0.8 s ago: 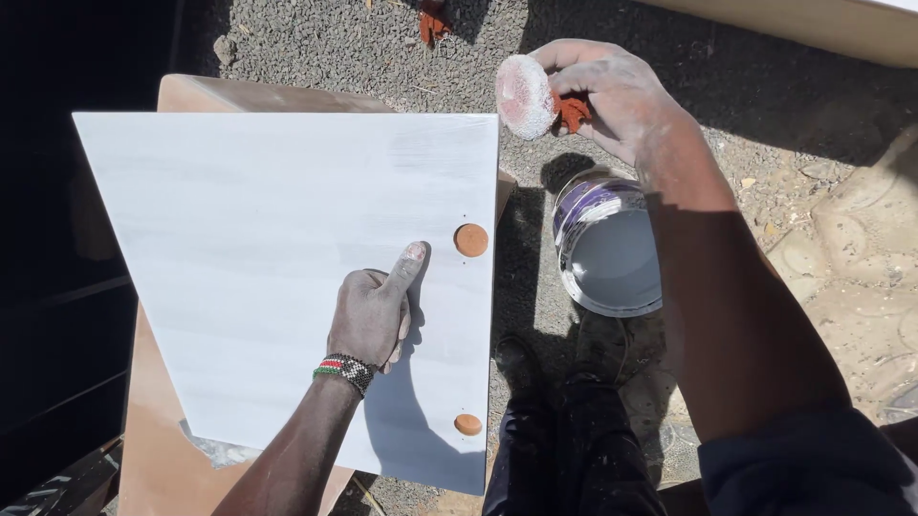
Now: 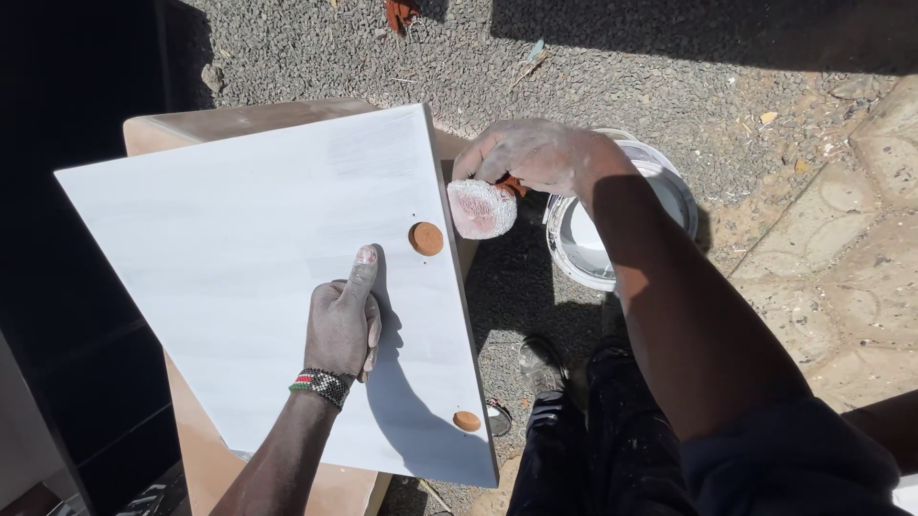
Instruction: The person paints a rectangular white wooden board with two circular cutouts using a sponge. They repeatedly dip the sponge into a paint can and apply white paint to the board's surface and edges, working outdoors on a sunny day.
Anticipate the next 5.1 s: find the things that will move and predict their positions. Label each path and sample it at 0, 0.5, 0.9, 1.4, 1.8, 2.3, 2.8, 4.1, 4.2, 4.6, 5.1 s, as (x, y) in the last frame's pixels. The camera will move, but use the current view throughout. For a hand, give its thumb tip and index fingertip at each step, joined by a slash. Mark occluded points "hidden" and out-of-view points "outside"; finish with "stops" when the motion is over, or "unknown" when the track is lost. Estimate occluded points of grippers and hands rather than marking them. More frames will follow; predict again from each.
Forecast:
white wooden board with two round cutouts: (294, 294) (304, 296) (306, 300) (309, 306) (310, 334) (241, 367) (258, 378) (269, 336) (280, 323) (285, 325) (277, 366)
orange paint sponge with white pad: (483, 206) (463, 172) (478, 266) (495, 350) (514, 422) (491, 126) (468, 455) (533, 404) (528, 388) (502, 333) (484, 384)
left hand: (375, 246)/(372, 346) (369, 247)/(369, 344) (357, 246)/(372, 341) (352, 246)/(373, 337) (349, 253)/(366, 341) (345, 258)/(361, 353) (337, 269)/(366, 346) (446, 415)/(372, 380) (425, 403)/(381, 369) (369, 428)/(344, 389) (380, 468)/(369, 473)
right hand: (481, 176)/(461, 175) (463, 138)/(445, 135) (480, 239)/(459, 242) (497, 329)/(484, 336) (510, 397)/(496, 393) (504, 108)/(492, 101) (468, 451)/(462, 445) (534, 401)/(521, 369) (523, 381)/(515, 354) (499, 320)/(488, 303) (490, 383)/(473, 366)

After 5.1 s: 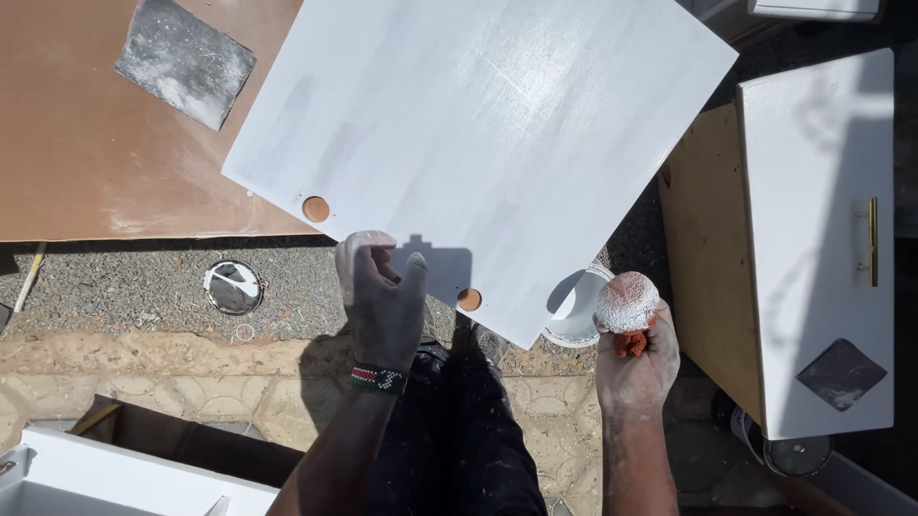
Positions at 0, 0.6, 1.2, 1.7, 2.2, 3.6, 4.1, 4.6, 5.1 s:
white wooden board with two round cutouts: (480, 129) (490, 128) (468, 100) (440, 112) stops
orange paint sponge with white pad: (627, 310) (586, 323) (580, 319) (582, 321) (564, 291) (562, 308) (676, 214) (532, 236) (515, 255)
left hand: (416, 258)/(392, 249) (476, 294)/(473, 292) (419, 254)/(417, 257) (445, 345)/(448, 339) (521, 337)/(517, 322) (521, 306)/(526, 302) (537, 195)/(540, 227) (515, 74)/(509, 164) (504, 70)/(502, 159)
right hand: (641, 314)/(640, 299) (600, 331)/(591, 299) (594, 326)/(588, 296) (590, 314)/(590, 322) (562, 291)/(564, 280) (566, 301)/(565, 305) (690, 208)/(666, 203) (525, 259)/(531, 239) (517, 266)/(515, 260)

